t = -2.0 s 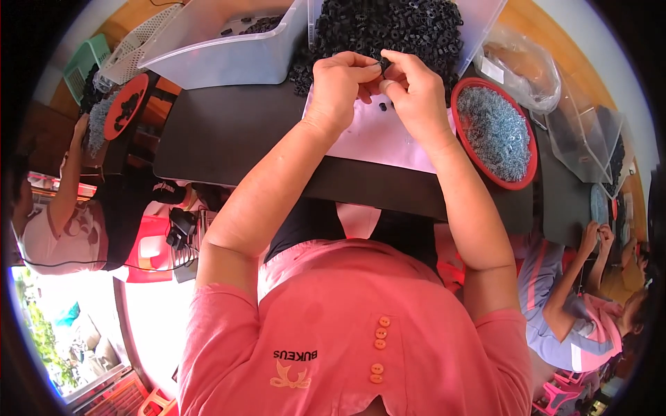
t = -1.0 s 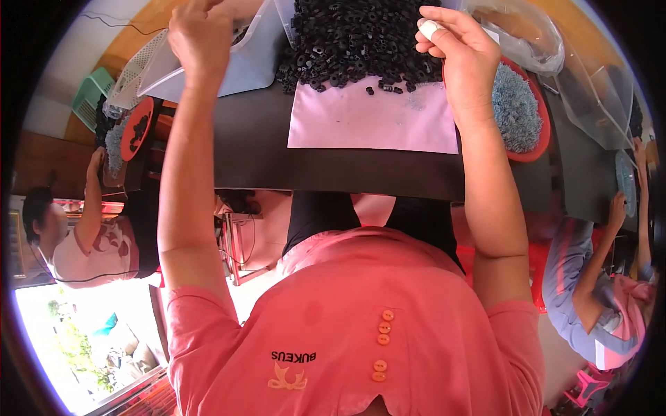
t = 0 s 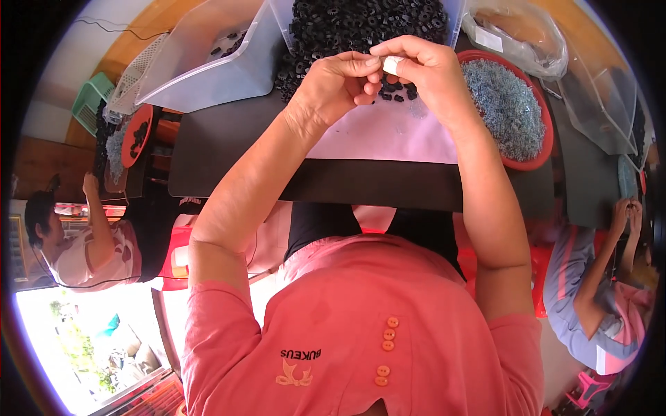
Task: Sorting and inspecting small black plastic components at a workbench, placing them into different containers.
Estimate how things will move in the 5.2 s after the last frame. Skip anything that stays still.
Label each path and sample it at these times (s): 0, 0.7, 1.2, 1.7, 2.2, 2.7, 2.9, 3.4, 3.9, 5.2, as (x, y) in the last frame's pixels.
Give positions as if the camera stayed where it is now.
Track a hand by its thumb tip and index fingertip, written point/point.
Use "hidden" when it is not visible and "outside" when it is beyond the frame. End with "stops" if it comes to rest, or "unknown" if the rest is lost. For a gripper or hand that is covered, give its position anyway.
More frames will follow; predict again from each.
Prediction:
small black plastic component: hidden hidden (374, 64) (374, 64) (366, 67) (373, 73) (374, 71) (372, 69) (344, 53) (373, 72)
left hand: (373, 56)/(376, 66) (356, 56)/(349, 46) (372, 63)/(367, 62) (370, 66)/(367, 68) (376, 74)/(367, 68) (374, 80)/(370, 72) (375, 81)/(371, 73) (369, 72)/(373, 71) (341, 55)/(344, 58) (364, 71)/(368, 73)
right hand: (389, 61)/(377, 52) (411, 46)/(405, 43) (402, 51)/(394, 47) (384, 62)/(378, 58) (384, 62)/(375, 62) (385, 64)/(378, 57) (389, 63)/(383, 55) (388, 67)/(378, 58) (381, 95)/(379, 95) (383, 62)/(375, 62)

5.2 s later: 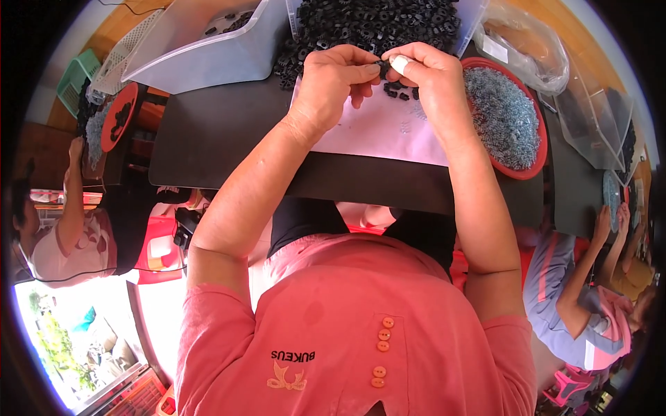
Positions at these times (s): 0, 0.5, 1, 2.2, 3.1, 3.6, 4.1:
left hand: (374, 65)/(377, 68) (373, 65)/(376, 65) (376, 71)/(378, 70) (366, 63)/(367, 64) (348, 52)/(350, 42) (394, 122)/(399, 116) (380, 72)/(373, 65)
right hand: (396, 59)/(386, 57) (389, 59)/(382, 59) (393, 68)/(390, 65) (375, 76)/(383, 67) (459, 38)/(458, 30) (448, 40)/(448, 34) (400, 64)/(392, 64)

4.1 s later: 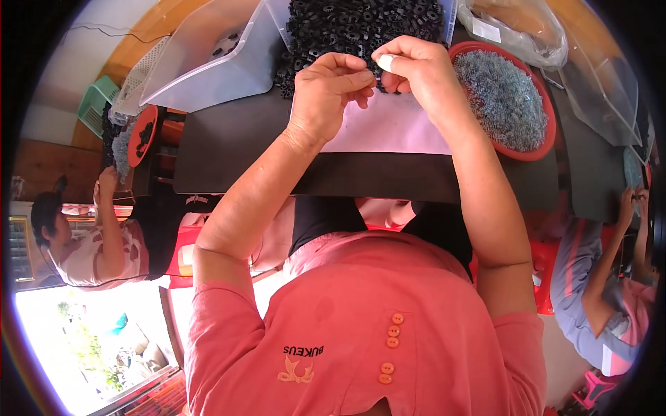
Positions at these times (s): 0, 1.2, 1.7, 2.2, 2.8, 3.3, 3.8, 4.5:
small black plastic component: hidden (367, 53) (370, 66) (367, 72) (364, 63) (347, 57) (352, 62) (374, 72)
left hand: (366, 71)/(360, 66) (357, 47)/(361, 49) (369, 70)/(367, 66) (368, 76)/(364, 70) (359, 65)/(363, 62) (342, 59)/(346, 60) (346, 62)/(349, 62) (369, 73)/(373, 70)
right hand: (383, 60)/(376, 62) (405, 53)/(394, 41) (384, 58)/(374, 45) (385, 61)/(374, 49) (385, 54)/(380, 53) (395, 83)/(392, 78) (377, 82)/(375, 80) (387, 67)/(376, 61)

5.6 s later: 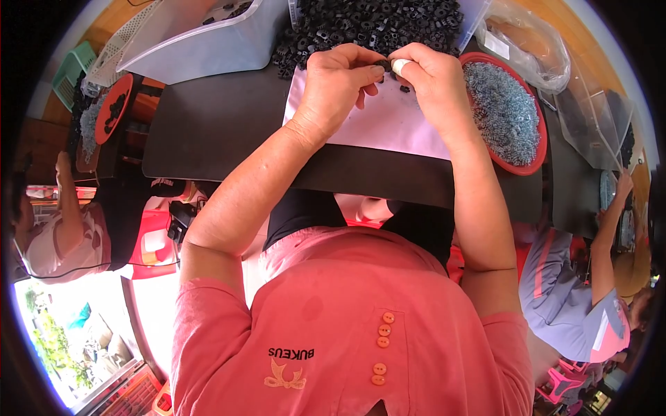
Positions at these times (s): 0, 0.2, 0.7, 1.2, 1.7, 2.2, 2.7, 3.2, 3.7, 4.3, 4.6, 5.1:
left hand: (380, 69)/(382, 64) (378, 70)/(379, 64) (377, 73)/(376, 67) (375, 74)/(374, 68) (371, 76)/(369, 72) (365, 53)/(367, 53) (375, 62)/(375, 70) outside (399, 80)/(396, 78) (421, 45)/(409, 53) (394, 77)/(394, 67) (386, 79)/(382, 71)
right hand: (399, 64)/(393, 62) (396, 64)/(392, 63) (390, 70)/(389, 64) (389, 71)/(388, 67) (383, 72)/(386, 71) (380, 70)/(381, 47) (376, 75)/(387, 66) (479, 38)/(476, 27) (461, 39)/(458, 35) (452, 42)/(449, 38) (456, 38)/(453, 37) (444, 45)/(437, 38)

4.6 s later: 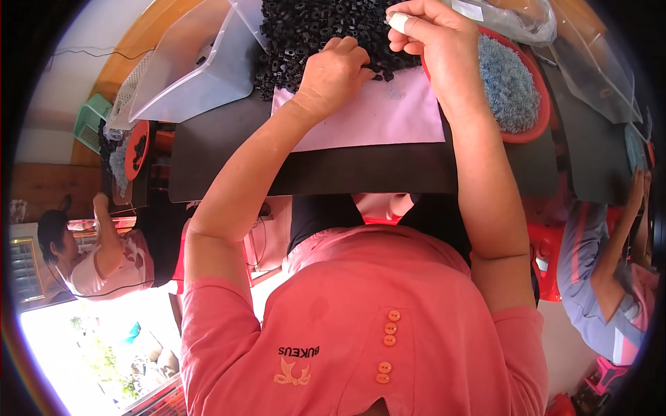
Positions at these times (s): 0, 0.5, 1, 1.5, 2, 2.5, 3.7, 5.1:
small black plastic component: hidden hidden (340, 89) (333, 94) (342, 86) (350, 75) (340, 72) (343, 74)
left hand: (368, 73)/(364, 63) (361, 77)/(355, 70) (337, 81)/(340, 75) (328, 97)/(334, 84) (339, 86)/(339, 81) (343, 73)/(348, 73) (334, 77)/(337, 73) (338, 80)/(340, 77)
right hand: (395, 16)/(392, 16) (388, 26)/(381, 23) (386, 31)/(378, 29) (378, 38)/(371, 36) (361, 59)/(355, 58) (357, 67)/(347, 62) (349, 65)/(342, 62) (352, 72)/(347, 69)

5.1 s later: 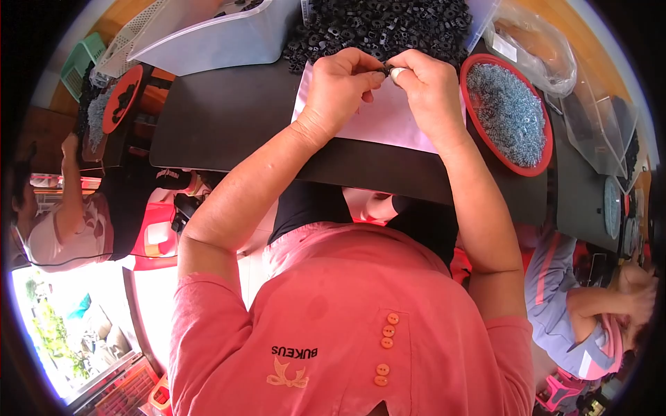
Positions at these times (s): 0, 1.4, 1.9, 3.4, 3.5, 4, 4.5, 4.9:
left hand: (380, 75)/(381, 72) (369, 68)/(368, 67) (339, 29)/(339, 29) (439, 86)/(443, 76) (434, 87)/(437, 78) (391, 67)/(396, 62) (406, 83)/(410, 75) (418, 42)/(416, 44)
right hand: (397, 72)/(392, 67) (378, 78)/(387, 69) (389, 58)/(409, 32) (523, 52)/(520, 44) (522, 51)/(519, 43) (506, 45)/(507, 39) (483, 45)/(482, 39) (468, 48)/(463, 38)

